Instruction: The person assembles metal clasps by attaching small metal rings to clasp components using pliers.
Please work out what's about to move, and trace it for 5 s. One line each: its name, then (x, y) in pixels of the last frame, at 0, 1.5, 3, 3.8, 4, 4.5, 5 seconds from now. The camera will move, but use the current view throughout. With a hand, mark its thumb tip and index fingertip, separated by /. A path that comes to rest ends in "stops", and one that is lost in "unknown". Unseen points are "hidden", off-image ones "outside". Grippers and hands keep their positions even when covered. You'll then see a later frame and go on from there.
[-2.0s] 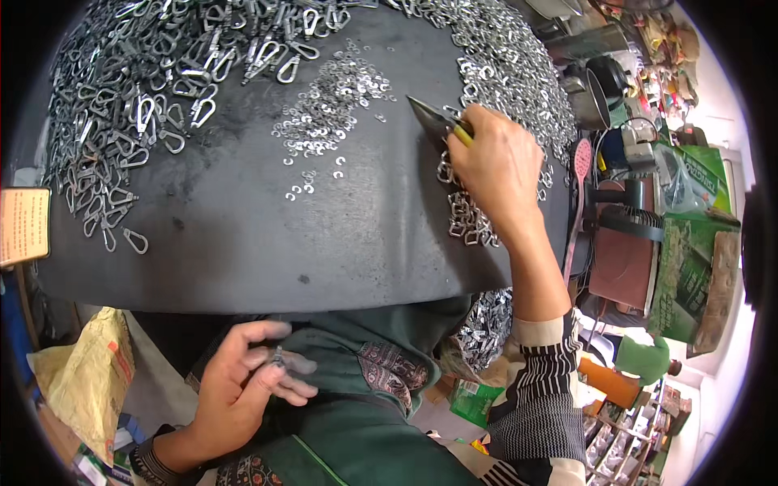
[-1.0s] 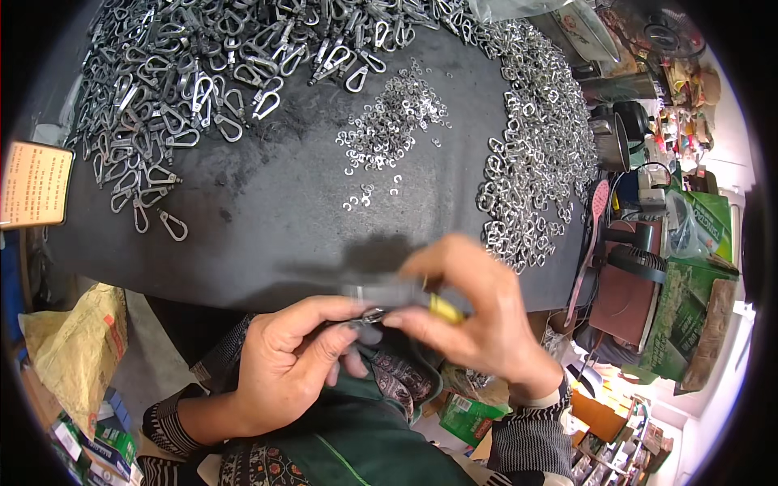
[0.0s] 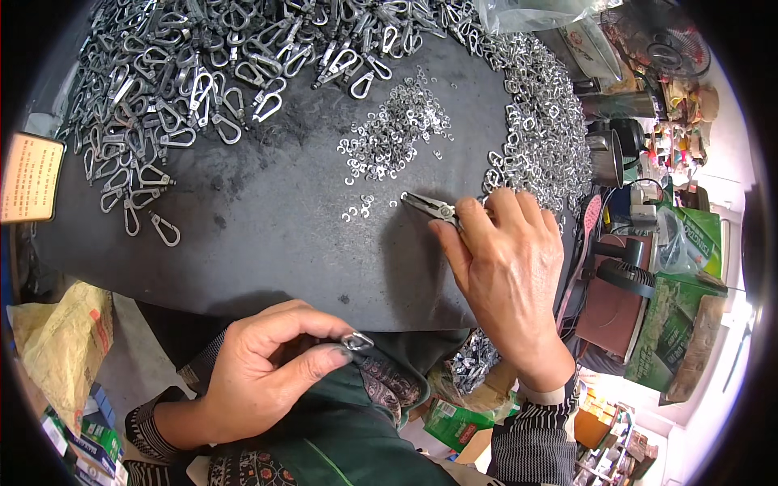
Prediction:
yellow-handled pliers: (445, 211) (456, 206) (438, 231) (426, 243) (430, 305) (410, 369) (501, 236)
metal snap clasp: (333, 345) (303, 273) (322, 320) (326, 318) (339, 326) (336, 381) hidden
metal swivel eye ring: (357, 341) (328, 262) (345, 313) (349, 314) (364, 325) (361, 377) hidden
left hand: (341, 354)/(348, 335) (316, 284)/(300, 220) (335, 332)/(340, 314) (331, 328)/(340, 306) (340, 335)/(355, 319) (280, 332)/(306, 296) (239, 75)/(261, 57)
right hand: (451, 228)/(472, 219) (450, 226)/(477, 222) (444, 251)/(460, 223) (438, 253)/(456, 226) (428, 318)/(456, 275) (406, 380)/(430, 351) (482, 230)/(507, 230)

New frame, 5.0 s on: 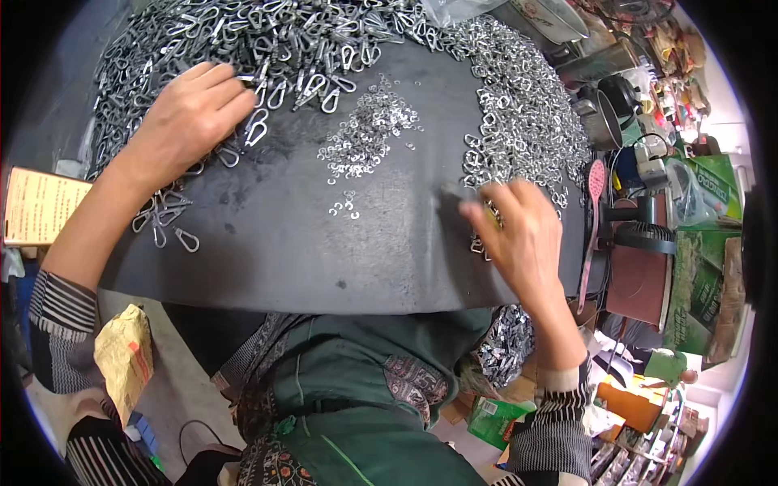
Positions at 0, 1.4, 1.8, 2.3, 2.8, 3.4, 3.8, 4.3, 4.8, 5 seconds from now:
yellow-handled pliers: (489, 211) (433, 333) (427, 359) (435, 250) (426, 244) (428, 242) (431, 236) (436, 231) (445, 228) (443, 227)
metal snap clasp: hidden (370, 346) (368, 362) (355, 371) (349, 367) (353, 367) (350, 363) (349, 362) (352, 361) (355, 360)
metal swivel eye ring: hidden hidden (392, 358) (380, 370) (370, 366) (373, 366) (370, 361) stops
left hand: (229, 114)/(243, 96) (372, 352)/(383, 331) (371, 368)/(381, 353) (366, 377)/(381, 363) (353, 377)/(367, 361) (360, 375)/(370, 363) (355, 372)/(365, 359) (358, 373)/(365, 355) (362, 372)/(367, 356) (363, 368)/(373, 355)
right hand: (469, 209)/(494, 205) (423, 336)/(421, 309) (412, 364)/(403, 341) (436, 267)/(455, 249) (429, 262)/(451, 255) (430, 260)/(452, 250) (433, 256)/(455, 249) (444, 246)/(458, 231) (454, 246)/(466, 226) (455, 243)/(460, 216)

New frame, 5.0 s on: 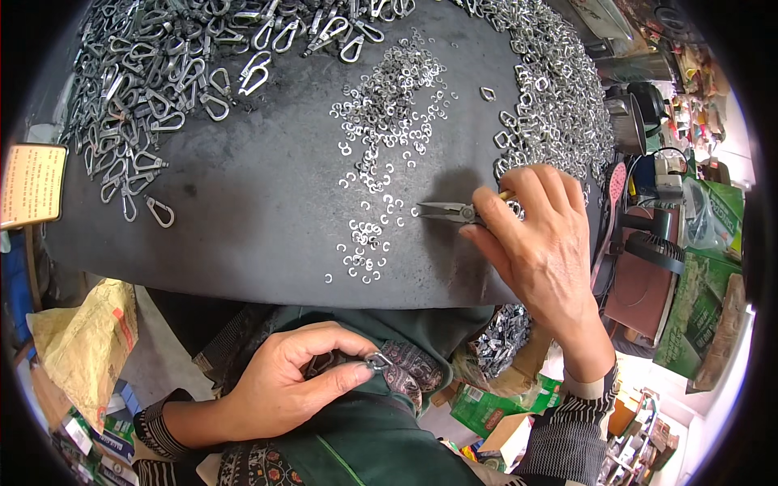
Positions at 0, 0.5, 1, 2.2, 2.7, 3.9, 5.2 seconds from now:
yellow-handled pliers: (468, 214) (463, 211) (434, 332) (499, 182) (444, 299) (439, 315) (511, 241)
metal snap clasp: hidden hidden hidden (336, 354) (374, 344) (346, 345) hidden
metal swivel eye ring: hidden hidden hidden hidden (404, 341) (368, 342) hidden
left hand: (363, 371)/(375, 356) (367, 377)/(379, 362) (355, 355)/(368, 340) (333, 349)/(355, 340) (366, 350)/(384, 330) (349, 353)/(360, 333) (257, 67)/(254, 40)
right hand: (479, 233)/(491, 206) (479, 228)/(486, 200) (428, 347)/(449, 302) (504, 194)/(513, 184) (410, 336)/(405, 334) (433, 329)/(449, 288) (501, 240)/(506, 224)

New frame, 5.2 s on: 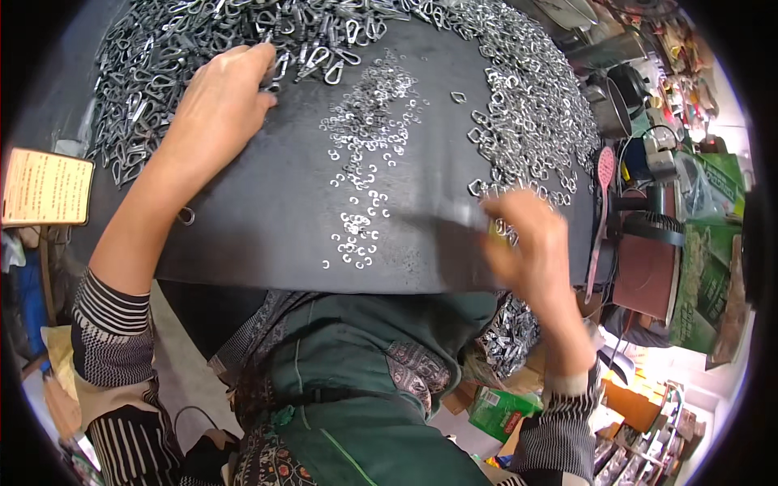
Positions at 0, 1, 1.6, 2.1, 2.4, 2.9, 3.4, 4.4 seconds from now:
yellow-handled pliers: (496, 225) (422, 326) (383, 265) (393, 299) (397, 308) (435, 293) (506, 179) (409, 253)
metal snap clasp: hidden (348, 331) (313, 339) (318, 332) (330, 334) (322, 322) hidden hidden
metal swivel eye ring: hidden (375, 330) (333, 334) (338, 329) (350, 330) (342, 313) hidden hidden
metal snap clasp: hidden (312, 327) hidden hidden hidden hidden (326, 337) (340, 347)
left hand: (263, 92)/(259, 70) (341, 330)/(342, 312) (319, 345)/(332, 336) (319, 338)/(336, 327) (330, 338)/(346, 327) (321, 341)/(332, 308) (327, 330)/(341, 317) (349, 357)/(358, 344)
right hand: (487, 226)/(489, 209) (378, 336)/(383, 331) (396, 285)/(400, 251) (404, 311)/(407, 272) (404, 319)/(413, 279) (456, 297)/(456, 276) (505, 187)/(516, 181) (421, 272)/(427, 234)

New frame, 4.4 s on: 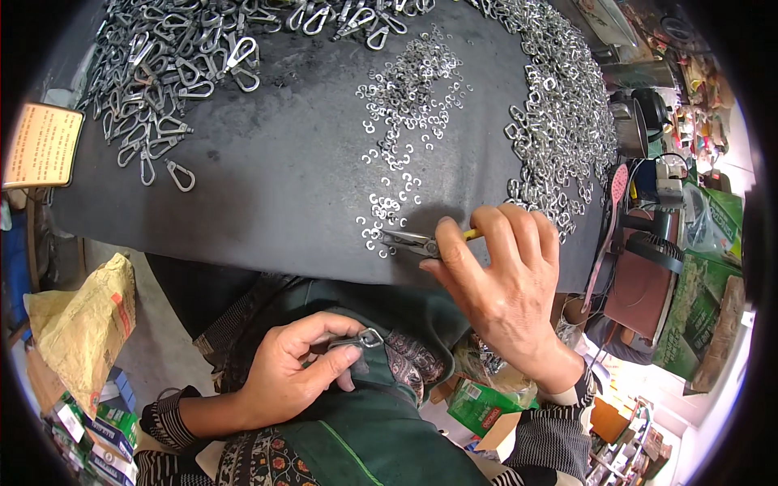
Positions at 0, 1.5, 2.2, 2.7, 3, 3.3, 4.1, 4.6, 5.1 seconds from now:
yellow-handled pliers: (430, 247) (420, 328) (509, 114) (480, 253) (432, 310) (423, 321) (427, 331) (419, 351) (406, 356)
metal snap clasp: (345, 341) (355, 323) hidden hidden hidden hidden hidden hidden hidden
metal snap clasp: hidden hidden (149, 136) (291, 274) (349, 317) (360, 329) (353, 346) (350, 353) (348, 354)
metal swivel eye ring: hidden hidden hidden (437, 247) (396, 314) (385, 326) (386, 337) (382, 356) (375, 350)
left hand: (355, 353)/(364, 338) (227, 80)/(243, 21) (118, 138)/(162, 97) (321, 329)/(346, 292) (352, 330)/(370, 294) (355, 339)/(371, 312) (361, 355)/(369, 308) (366, 359)/(373, 308) (366, 359)/(379, 323)
right hand: (439, 267)/(455, 229) (418, 344)/(437, 320) (516, 118)/(525, 114) (439, 256)/(449, 243) (396, 319)/(403, 308) (388, 331)/(390, 323) (388, 344)/(389, 333) (384, 359)/(390, 346) (388, 366)/(399, 344)

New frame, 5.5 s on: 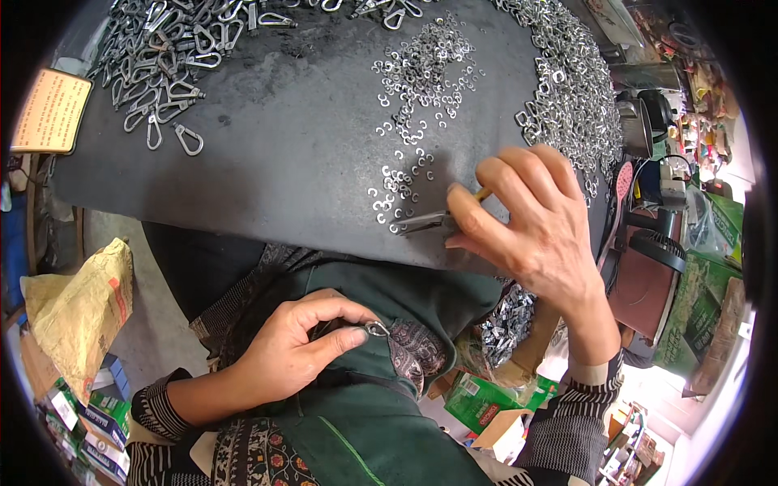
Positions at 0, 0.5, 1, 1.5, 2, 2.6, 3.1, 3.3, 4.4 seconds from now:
yellow-handled pliers: (446, 220) (440, 215) (449, 284) (454, 319) (530, 136) (413, 324) (439, 227) (437, 228) (444, 289)
metal snap clasp: (353, 327) (364, 321) (366, 306) (360, 324) hidden hidden hidden hidden hidden
metal swivel eye ring: (377, 328) (389, 319) (392, 304) (383, 328) hidden hidden hidden hidden hidden
metal snap clasp: hidden hidden hidden hidden (339, 304) (369, 313) (358, 325) (359, 329) (360, 309)
metal swivel eye ring: hidden hidden hidden hidden hidden hidden (386, 325) (385, 330) (387, 304)
left hand: (363, 335)/(373, 323) (375, 333)/(379, 316) (375, 311)/(383, 300) (364, 341)/(381, 324) (328, 295)/(350, 296) (368, 324)/(390, 303) (365, 335)/(378, 321) (366, 342)/(377, 326) (363, 312)/(377, 297)
right hand: (467, 237)/(471, 199) (469, 219)/(463, 192) (444, 301)/(464, 254) (458, 321)/(483, 294) (541, 146)/(548, 144) (421, 329)/(421, 290) (446, 249)/(461, 207) (441, 249)/(460, 213) (433, 293)/(467, 253)

